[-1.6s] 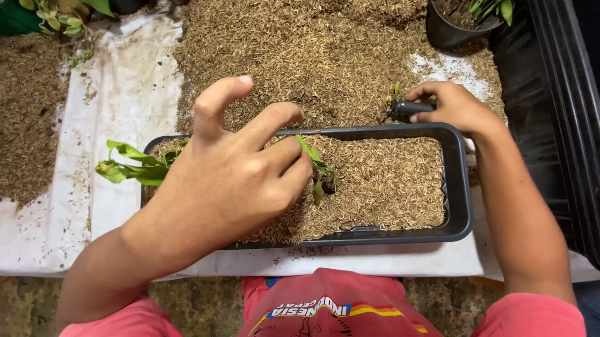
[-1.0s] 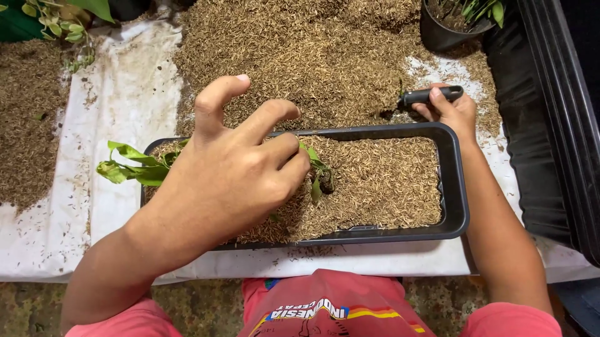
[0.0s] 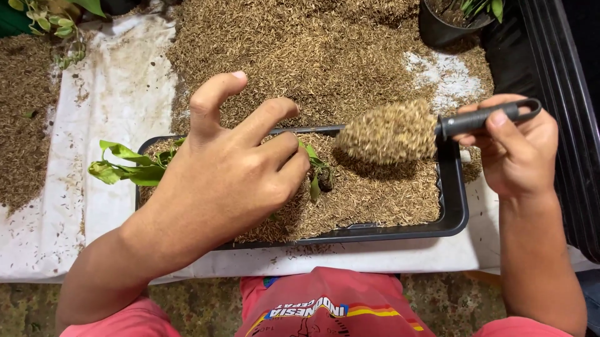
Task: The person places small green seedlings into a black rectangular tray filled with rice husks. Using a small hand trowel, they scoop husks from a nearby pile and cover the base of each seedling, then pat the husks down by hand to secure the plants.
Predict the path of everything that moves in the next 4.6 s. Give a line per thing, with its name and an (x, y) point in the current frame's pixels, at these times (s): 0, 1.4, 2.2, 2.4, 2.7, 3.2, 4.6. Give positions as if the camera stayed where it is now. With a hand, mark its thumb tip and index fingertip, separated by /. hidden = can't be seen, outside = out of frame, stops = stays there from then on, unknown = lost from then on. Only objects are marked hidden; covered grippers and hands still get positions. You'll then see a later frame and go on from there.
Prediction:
small black hand trowel: (433, 129) (428, 190) (426, 79) (388, 78) (405, 82) (457, 104) (410, 149)
left hand: (257, 133)/(267, 174) (257, 133)/(267, 176) (270, 132)/(271, 171) (260, 132)/(270, 173) stops
right hand: (485, 115)/(480, 110) (484, 181)/(481, 163) (459, 83)/(469, 76) (410, 77)/(414, 71) (435, 78)/(438, 75) (518, 91)/(512, 92) (465, 135)/(468, 125)

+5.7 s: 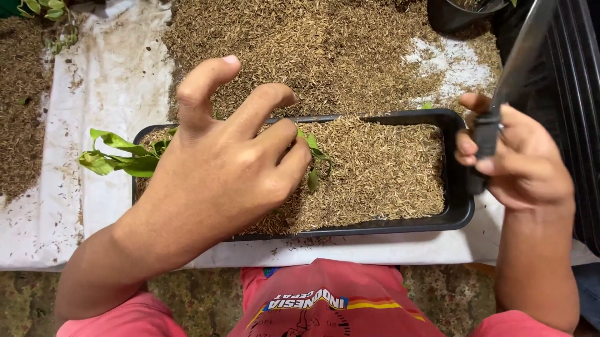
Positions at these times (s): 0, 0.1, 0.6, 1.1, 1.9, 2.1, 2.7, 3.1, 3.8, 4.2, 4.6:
small black hand trowel: (497, 101) (489, 80) (421, 79) (376, 102) (378, 198) (368, 218) (368, 211) (430, 187) (365, 105) (397, 87) (363, 116)
left hand: (264, 119)/(270, 162) (261, 122)/(269, 165) (264, 123)/(273, 165) (278, 123)/(276, 161) (270, 118)/(280, 151) (268, 121)/(279, 159) (275, 123)/(277, 164) (285, 126)/(281, 164) (296, 137)/(301, 151) (296, 142)/(307, 153) (295, 142)/(307, 151)
right hand: (481, 167)/(463, 100) (490, 128)/(484, 123) (403, 91)/(411, 83) (368, 112)/(359, 96) (394, 187)/(362, 187) (396, 229)/(352, 207) (385, 200)/(356, 196) (409, 184)/(396, 177) (362, 114)/(346, 100) (387, 93)/(384, 88) (360, 125)/(347, 113)

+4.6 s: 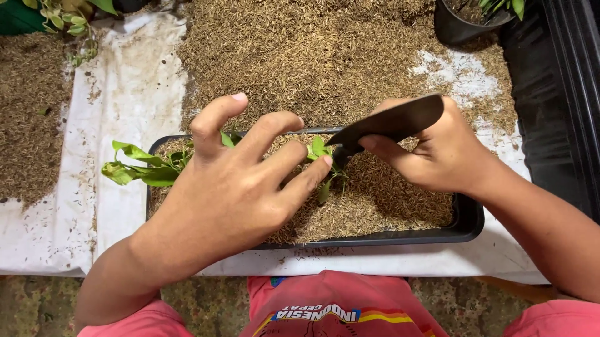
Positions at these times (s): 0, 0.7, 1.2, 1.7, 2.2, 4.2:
small black hand trowel: (370, 128) (427, 164) (395, 221) (454, 183) (407, 123) (501, 106)
left hand: (305, 154)/(316, 164) (293, 161)/(319, 171) (299, 157)/(318, 172) (299, 157)/(315, 173) (299, 162)/(315, 173) (73, 143)/(80, 97)
right hand: (368, 138)/(355, 126) (409, 170)/(393, 164) (406, 209)/(373, 213) (427, 185)/(414, 181) (387, 132)/(379, 124) (515, 71)/(507, 46)

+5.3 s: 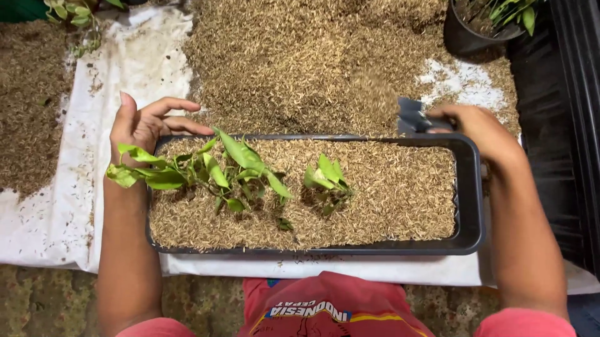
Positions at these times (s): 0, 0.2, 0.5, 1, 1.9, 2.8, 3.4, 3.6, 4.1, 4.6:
small black hand trowel: (411, 116) (409, 109) (452, 101) (410, 151) (389, 141) (429, 120) (403, 100) (421, 96) (485, 134) (452, 226)
right hand: (433, 140)/(425, 119) (420, 121)/(417, 111) (468, 119)/(470, 105) (438, 166)/(433, 149) (420, 149)/(426, 141) (467, 138)/(457, 103) (407, 115)/(405, 96) (433, 113)/(439, 97) (502, 159)/(512, 135) (480, 244)/(476, 223)

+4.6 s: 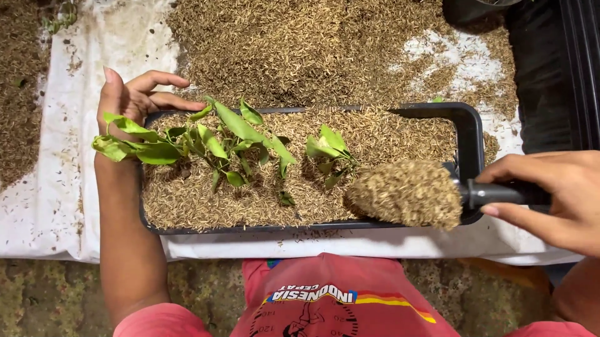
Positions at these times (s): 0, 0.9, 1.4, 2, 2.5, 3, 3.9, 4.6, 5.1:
small black hand trowel: (455, 194) (434, 197) (444, 204) (552, 110) (454, 56) (410, 62) (472, 184) (372, 231) (410, 222)
right hand: (483, 210)/(478, 190) (466, 209)/(461, 188) (486, 218)/(478, 193) (540, 140)/(526, 129) (419, 78)/(427, 63) (388, 81)/(383, 58) (439, 176)/(424, 169) (401, 255)/(354, 211) (416, 223)/(389, 205)

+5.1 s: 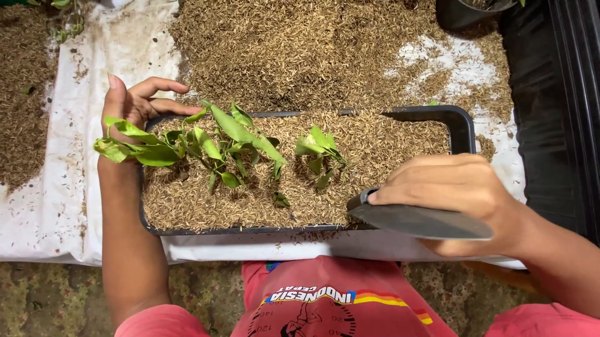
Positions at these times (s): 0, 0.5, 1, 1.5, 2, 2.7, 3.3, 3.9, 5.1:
small black hand trowel: (398, 217) (477, 94) (385, 43) (414, 43) outside (407, 75) (396, 106) (381, 129) (359, 127)
right hand: (403, 218)/(379, 201) (444, 105)/(444, 89) (365, 64)/(354, 55) (391, 69)/(385, 60) (434, 27)/(433, 6) (429, 88)/(423, 78) (435, 116)/(421, 94) (420, 145)/(387, 125) (397, 138)/(365, 128)

